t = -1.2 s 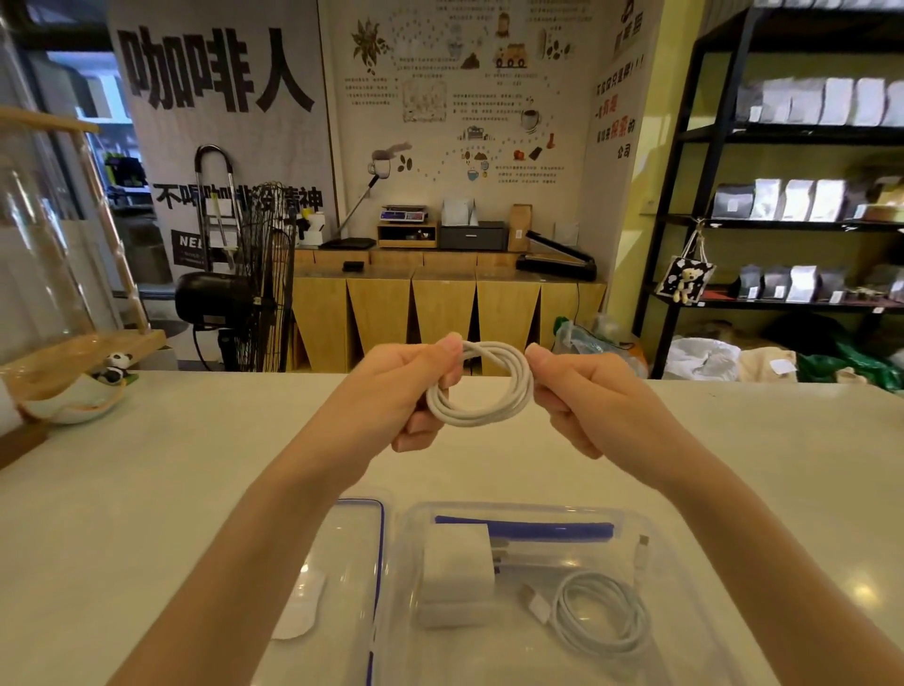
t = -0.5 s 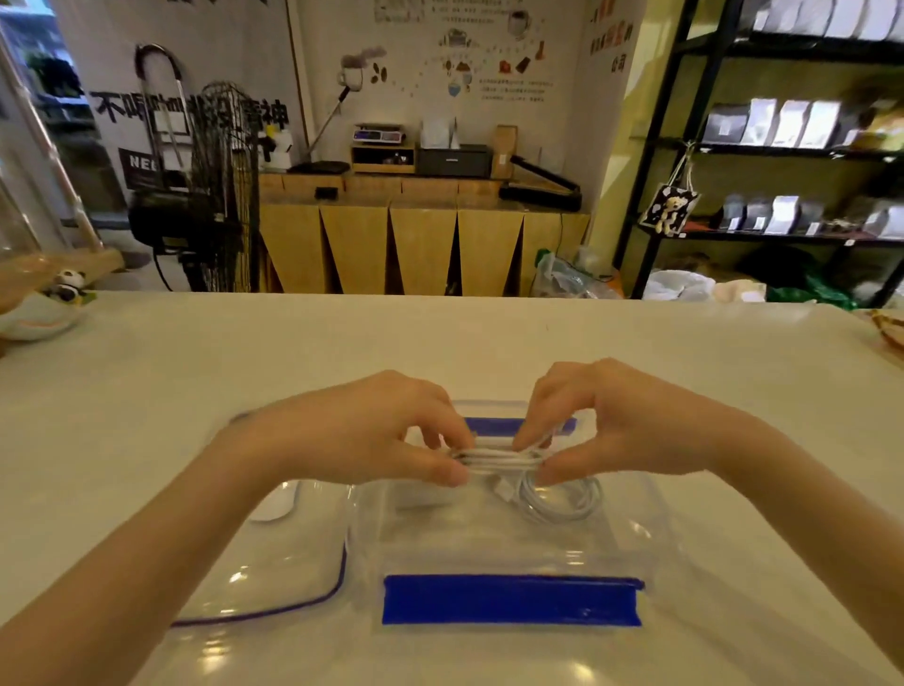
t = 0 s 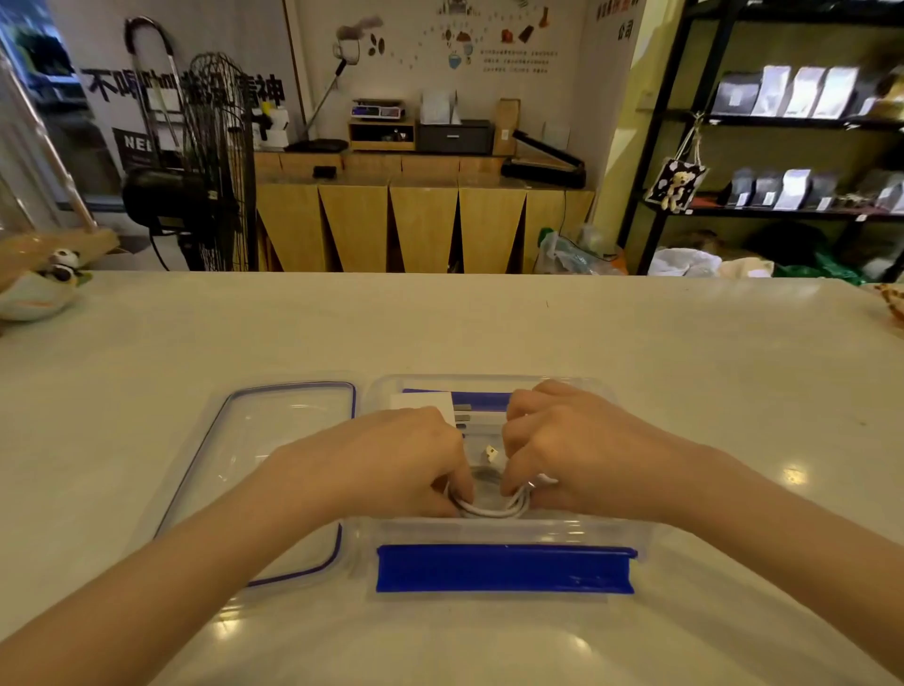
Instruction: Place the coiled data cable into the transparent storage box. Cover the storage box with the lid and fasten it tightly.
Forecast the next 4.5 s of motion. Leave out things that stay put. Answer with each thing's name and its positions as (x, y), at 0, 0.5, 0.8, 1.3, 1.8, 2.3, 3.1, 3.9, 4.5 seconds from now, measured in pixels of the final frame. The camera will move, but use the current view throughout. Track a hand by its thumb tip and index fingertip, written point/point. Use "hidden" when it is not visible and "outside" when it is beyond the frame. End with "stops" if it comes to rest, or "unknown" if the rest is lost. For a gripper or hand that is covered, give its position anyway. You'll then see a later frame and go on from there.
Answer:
clear lid with blue rim: (263, 467) (263, 467) (263, 467) (263, 467) (247, 455) (313, 256) (519, 425) (509, 456) (502, 458)
left hand: (475, 497)/(491, 494) (471, 500)/(494, 497) (419, 443)/(442, 436) (190, 468)/(177, 439) (144, 434)/(152, 410) (248, 268)/(243, 202) (520, 521)/(539, 501) (498, 567)/(510, 483) (466, 608)/(507, 476)
right hand: (506, 496)/(482, 488) (519, 474)/(472, 457) (464, 399)/(430, 373) (312, 371)/(314, 358) (329, 354)/(336, 352) (465, 189)/(434, 221) (606, 383)/(605, 342) (609, 413)/(589, 378) (567, 605)/(535, 475)

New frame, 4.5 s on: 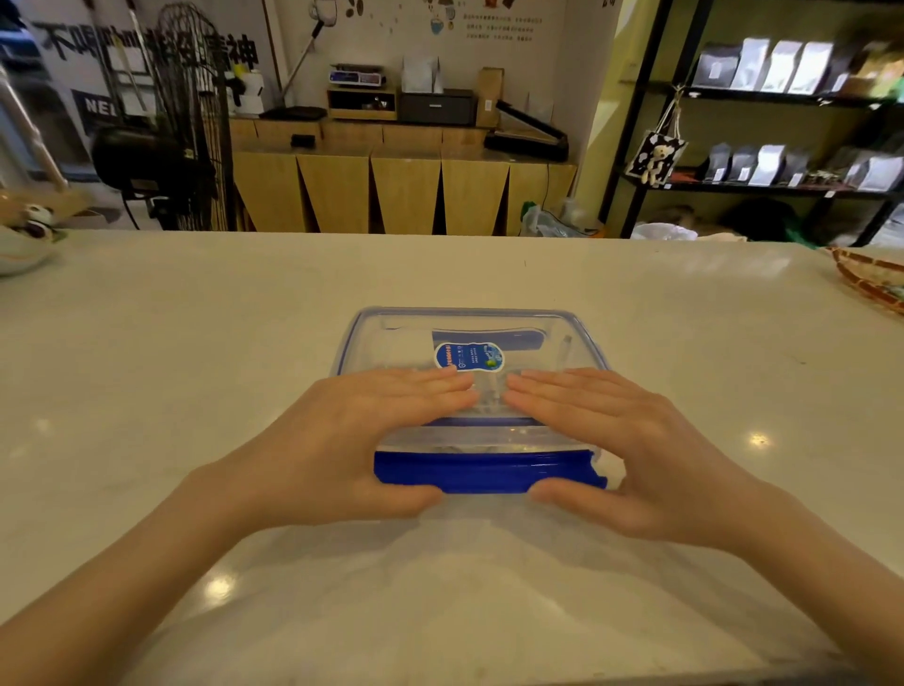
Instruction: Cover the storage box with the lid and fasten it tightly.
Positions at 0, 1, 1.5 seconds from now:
left hand: (442, 494)/(479, 388) (466, 358)/(480, 357) (429, 311)/(419, 319)
right hand: (529, 488)/(503, 385) (517, 353)/(496, 351) (501, 310)/(493, 314)

